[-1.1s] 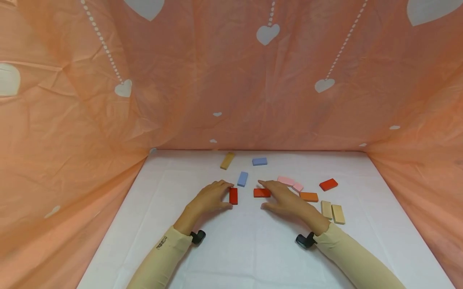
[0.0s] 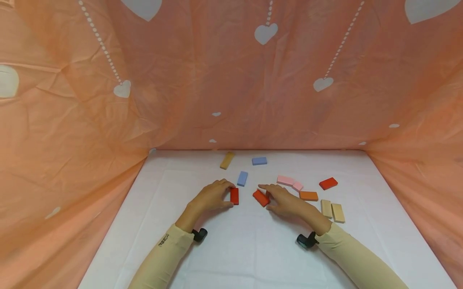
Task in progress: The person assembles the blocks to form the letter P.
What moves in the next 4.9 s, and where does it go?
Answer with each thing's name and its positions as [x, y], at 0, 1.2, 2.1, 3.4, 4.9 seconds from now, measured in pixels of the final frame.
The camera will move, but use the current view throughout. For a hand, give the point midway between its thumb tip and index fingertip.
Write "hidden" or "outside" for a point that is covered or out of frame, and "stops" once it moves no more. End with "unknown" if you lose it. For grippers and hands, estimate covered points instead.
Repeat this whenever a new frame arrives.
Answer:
dark red block: [234, 196] [244, 198] [250, 206] [253, 211] [254, 218]
orange-red block: [261, 198] [257, 217] [253, 231] [254, 232] [254, 238]
left hand: [231, 197] [240, 199] [246, 207] [247, 210] [246, 212]
right hand: [260, 197] [257, 219] [254, 233] [256, 234] [253, 227]

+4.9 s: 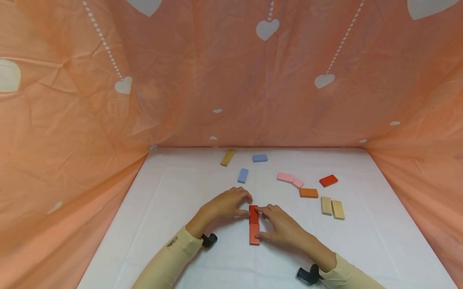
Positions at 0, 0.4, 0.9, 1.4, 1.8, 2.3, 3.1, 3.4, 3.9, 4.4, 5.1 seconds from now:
light blue block: [243, 175] [243, 175] [243, 175] [244, 176] [243, 176] [245, 179] [251, 191] [251, 194] [252, 198] stops
left hand: [247, 209] [239, 185] [237, 177] [238, 176] [238, 177] [240, 180] [245, 191] [246, 195] [247, 198] stops

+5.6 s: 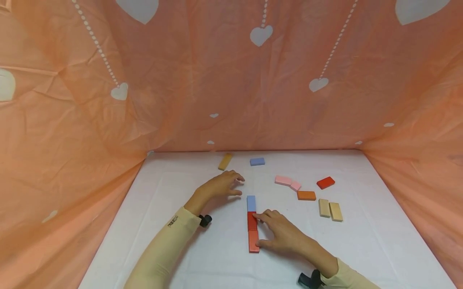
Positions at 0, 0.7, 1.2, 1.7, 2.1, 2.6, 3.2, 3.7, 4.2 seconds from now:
left hand: [240, 190] [230, 171] [224, 166] [222, 162] [222, 162] [224, 162] stops

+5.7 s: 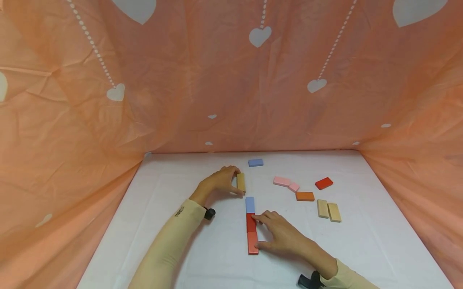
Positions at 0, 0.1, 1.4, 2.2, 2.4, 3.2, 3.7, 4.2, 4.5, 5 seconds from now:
left hand: [239, 184] [240, 185] [246, 187] [246, 187] [247, 186] [245, 194] [245, 198] stops
right hand: [251, 232] [251, 232] [251, 232] [250, 232] [250, 232] [254, 212] [256, 193] [257, 177] [257, 169] [255, 164]

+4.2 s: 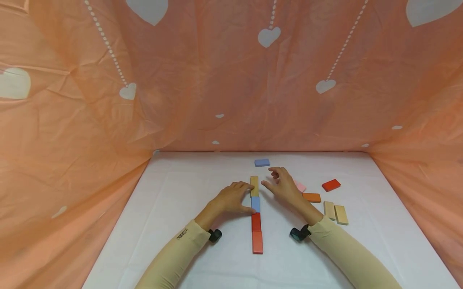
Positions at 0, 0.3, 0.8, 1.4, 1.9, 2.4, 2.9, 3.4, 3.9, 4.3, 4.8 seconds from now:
light blue block: [262, 162] [262, 162] [262, 162] [262, 163] [261, 162] [262, 162] [260, 164] [256, 169] stops
right hand: [263, 176] [263, 169] [261, 164] [260, 165] [259, 164] [260, 163] [259, 165] [254, 169] stops

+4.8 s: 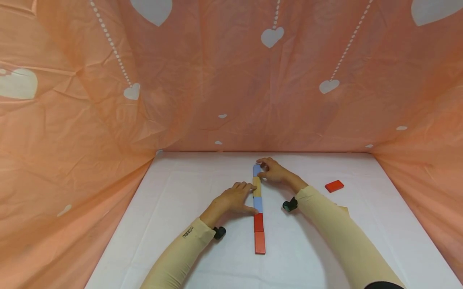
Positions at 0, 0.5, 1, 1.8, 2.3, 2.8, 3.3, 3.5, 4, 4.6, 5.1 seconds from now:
pink block: hidden hidden hidden [289, 181] [287, 181] [278, 175] [271, 171] [270, 170] stops
right hand: [255, 169] [259, 168] [275, 174] [288, 183] [285, 182] [276, 177] [270, 172] [268, 170] stops

